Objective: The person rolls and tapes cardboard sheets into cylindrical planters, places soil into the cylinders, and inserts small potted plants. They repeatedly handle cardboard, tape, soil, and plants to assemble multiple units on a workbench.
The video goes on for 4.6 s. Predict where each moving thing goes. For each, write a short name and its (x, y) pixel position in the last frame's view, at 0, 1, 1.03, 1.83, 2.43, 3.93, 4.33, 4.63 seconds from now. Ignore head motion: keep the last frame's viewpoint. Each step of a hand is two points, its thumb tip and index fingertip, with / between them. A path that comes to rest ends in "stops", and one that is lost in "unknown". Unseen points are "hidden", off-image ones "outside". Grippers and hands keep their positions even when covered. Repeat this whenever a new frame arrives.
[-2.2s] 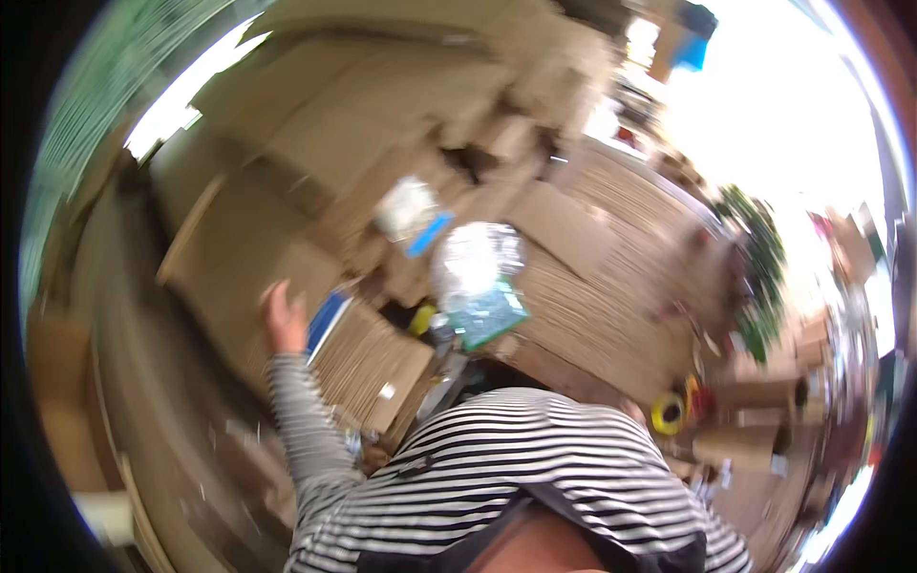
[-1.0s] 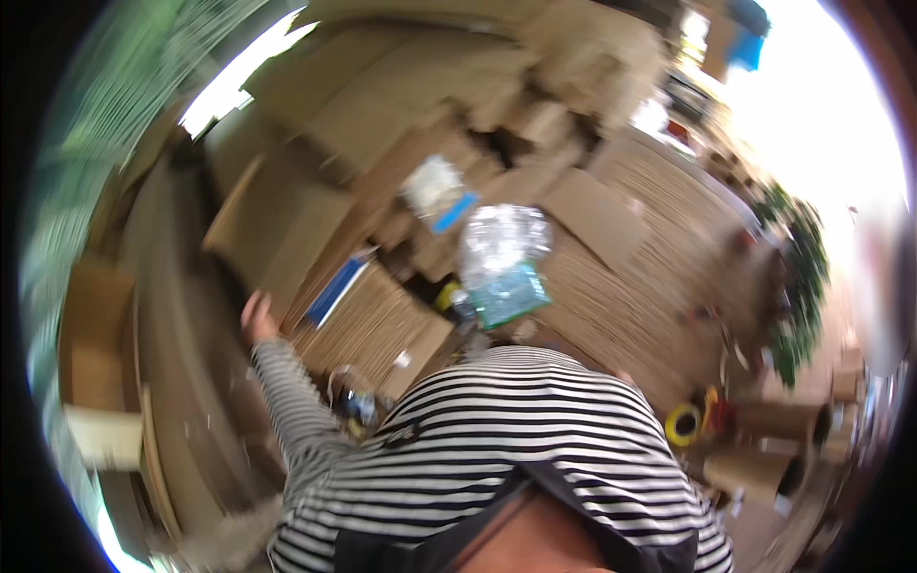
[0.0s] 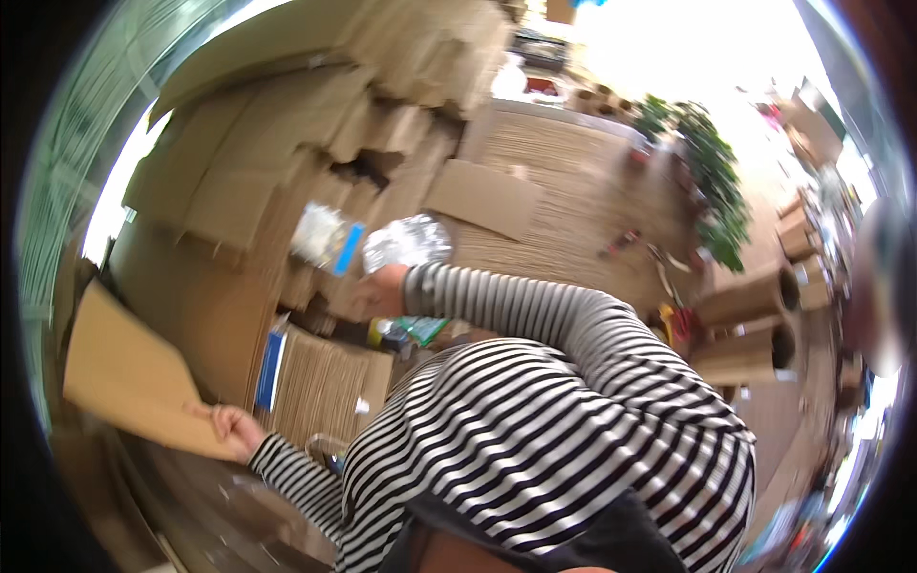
corrugated cardboard sheet with a curled edge: (140, 380) (524, 259) (515, 259) (503, 265) (517, 268) (539, 235) stops
leafy plant in a plastic-wrapped pot: (716, 241) (716, 241) (716, 241) (699, 243) (671, 212) (535, 256) (545, 261) (532, 264)
small white plant label: hidden hidden hidden hidden (657, 273) (562, 295) (512, 274) (461, 261)
left hand: (199, 429)/(187, 404) (466, 303)/(472, 283) (461, 301)/(462, 281) (421, 288)/(433, 292) (451, 316)/(446, 307) (551, 289)/(554, 281) (501, 271)/(502, 269) (451, 261)/(447, 256)
right hand: (364, 321)/(352, 304) (631, 306)/(631, 303) (638, 303)/(638, 300) (692, 269)/(699, 275) (675, 248)/(673, 253) (566, 292)/(584, 272) (565, 296)/(578, 276) (558, 291)/(576, 274)

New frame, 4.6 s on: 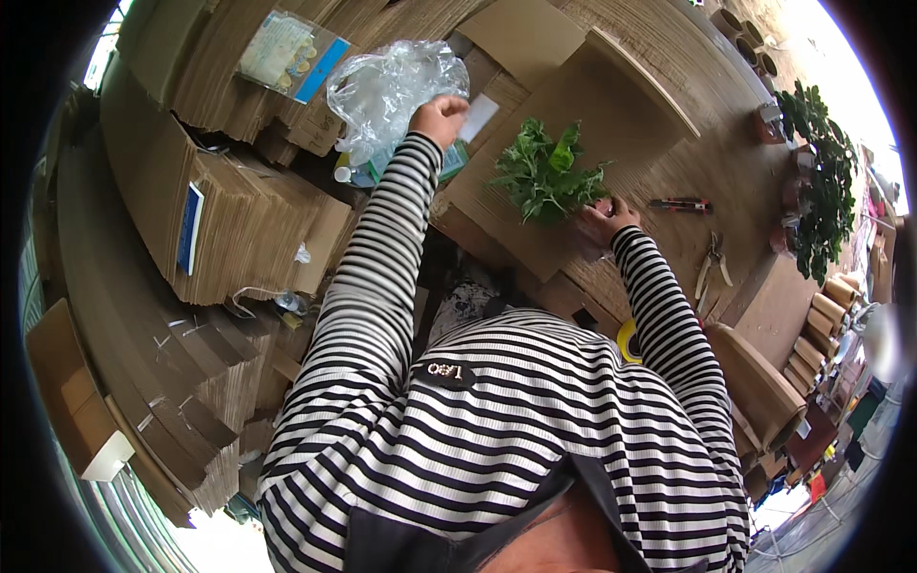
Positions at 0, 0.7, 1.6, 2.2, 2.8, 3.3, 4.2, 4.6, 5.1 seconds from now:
leafy plant in a plastic-wrapped pot: (559, 180) (547, 197) (536, 208) (527, 203) (531, 199) (538, 214) (523, 201) stops
left hand: (461, 114)/(459, 106) (524, 259)/(527, 255) (520, 232)/(537, 229) (488, 195)/(508, 189) (485, 234)/(510, 237) (506, 198)/(531, 200) (510, 257)/(517, 252) (550, 263)/(556, 250) (555, 263)/(562, 252)
right hand: (583, 209)/(617, 197) (592, 216)/(595, 207) (593, 224)/(594, 219) (587, 224)/(584, 218) (585, 222)/(593, 218) (596, 239)/(597, 233) (580, 222)/(591, 216) (572, 242)/(594, 213) (578, 250)/(605, 219)

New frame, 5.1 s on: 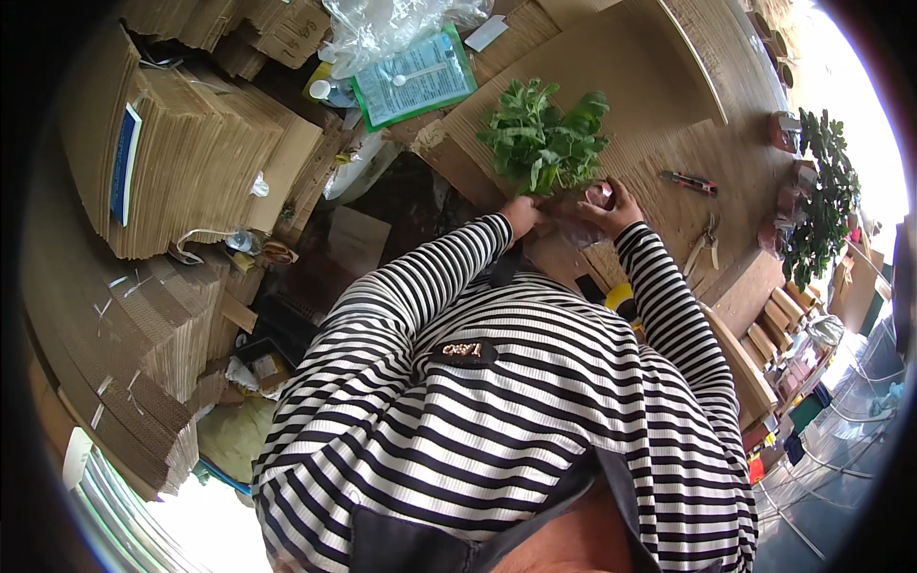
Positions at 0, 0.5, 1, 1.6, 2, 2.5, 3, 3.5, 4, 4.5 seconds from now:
corrugated cardboard sheet with a curled edge: (602, 93) (606, 103) (604, 107) (607, 111) (594, 103) (594, 99) (594, 99) (594, 99) (586, 119) (579, 105)
leafy plant in a plastic-wrapped pot: (552, 153) (545, 153) (545, 151) (549, 152) (544, 158) (551, 159) (551, 183) (545, 169) (570, 101) (567, 80)
left hand: (551, 216)/(558, 205) (520, 213)/(519, 207) (512, 211)/(512, 206) (539, 208)/(541, 202) (536, 216)/(540, 208) (543, 219)/(552, 214) (580, 174)/(574, 170) (570, 143)/(555, 131) (600, 171)/(615, 162) (611, 159)/(622, 147)
right hand: (579, 206)/(608, 178) (562, 213)/(608, 177) (567, 212)/(607, 173) (572, 209)/(604, 169) (566, 215)/(610, 174) (569, 215)/(586, 193) (561, 223)/(578, 204) (576, 222)/(606, 175) (602, 203)/(611, 143) (618, 184)/(634, 147)

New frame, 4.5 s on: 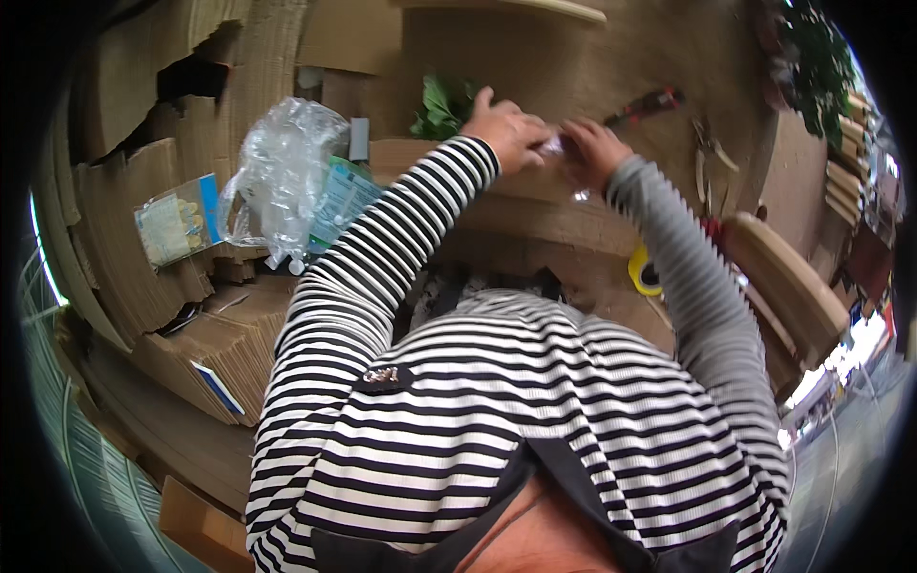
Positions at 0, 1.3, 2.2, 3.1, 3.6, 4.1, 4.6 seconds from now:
corrugated cardboard sheet with a curled edge: (480, 129) (499, 110) (497, 105) (491, 67) (485, 143) (485, 137) (485, 123)
left hand: (537, 163)/(545, 137) (509, 77)/(483, 81) (542, 95)/(506, 79) (552, 110)/(551, 58) (543, 196)/(550, 136) (542, 187)/(549, 130) (554, 176)/(559, 111)
right hand: (567, 172)/(562, 122) (572, 165)/(572, 87) (569, 155)/(581, 79) (565, 123)/(608, 80) (551, 208)/(583, 166) (558, 183)/(562, 145) (568, 177)/(574, 117)

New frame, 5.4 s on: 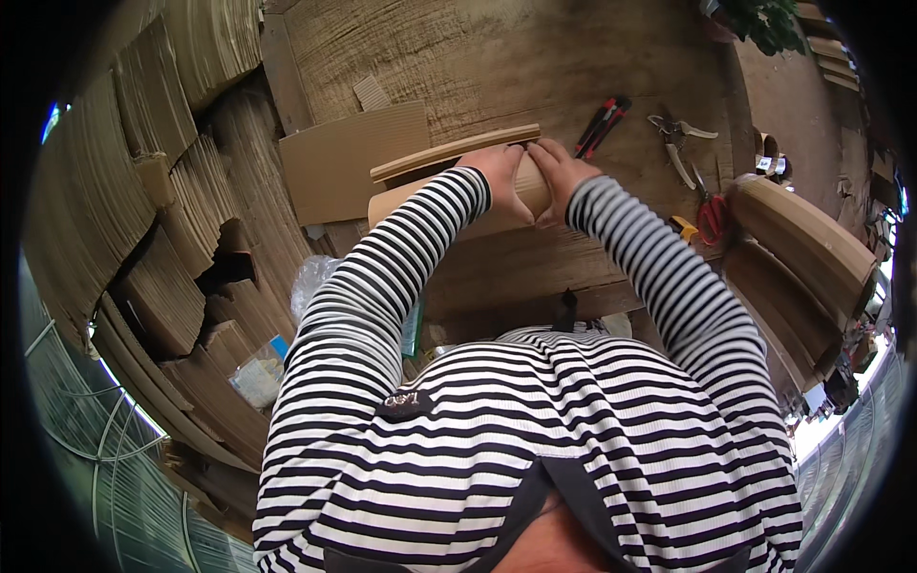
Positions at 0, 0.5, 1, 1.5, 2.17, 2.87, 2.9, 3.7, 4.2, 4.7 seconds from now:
corrugated cardboard sheet with a curled edge: (461, 198) (464, 187) (465, 201) (474, 211) (456, 215) (489, 186) (491, 185) (516, 190) (500, 231) (491, 229)
left hand: (527, 218)/(517, 152) (505, 129)/(507, 103) (518, 159)/(514, 153) (501, 164)/(501, 156) (524, 202)/(513, 160) (429, 236)/(433, 223) (432, 240)/(433, 224) (455, 275)/(454, 252) (473, 274)/(446, 262) (555, 207)/(521, 169)
right hand: (547, 215)/(534, 148) (553, 210)/(534, 140) (550, 193)/(533, 162) (541, 191)/(530, 167) (557, 205)/(523, 140) (591, 196)/(563, 128) (597, 193)/(569, 124) (619, 178)/(584, 113) (593, 185)/(541, 140) (574, 179)/(534, 148)

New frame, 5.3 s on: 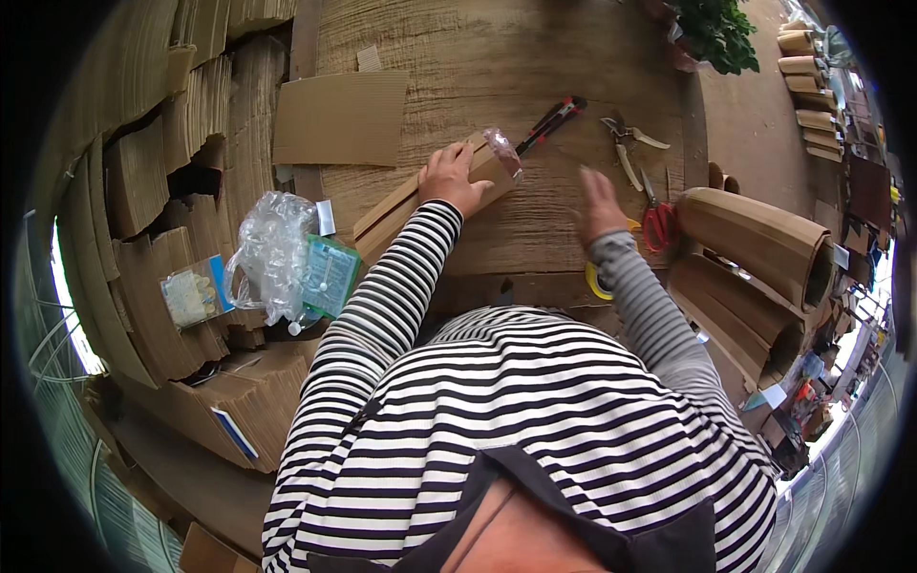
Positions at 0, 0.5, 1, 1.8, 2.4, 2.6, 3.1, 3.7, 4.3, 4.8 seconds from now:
yellow tape dispenser with tape roll: (602, 275) (612, 263) (572, 207) (487, 172) (506, 170) (503, 171) (522, 212) (563, 275) (579, 271) (556, 195)
left hand: (485, 184)/(466, 145) (482, 181)/(466, 141) (496, 190)/(484, 151) (506, 190)/(496, 149) (508, 196)/(504, 157) (508, 200)/(507, 160) (508, 196)/(490, 142) (505, 203)/(486, 134) (493, 195)/(475, 135) (364, 231)/(354, 210)
right hand: (575, 215)/(581, 170) (613, 268)/(631, 248) (594, 205)/(583, 159) (507, 156)/(509, 115) (519, 154)/(511, 117) (504, 155)/(507, 118) (534, 219)/(536, 173) (571, 293)/(572, 240) (584, 260)/(588, 228) (567, 200)/(595, 178)

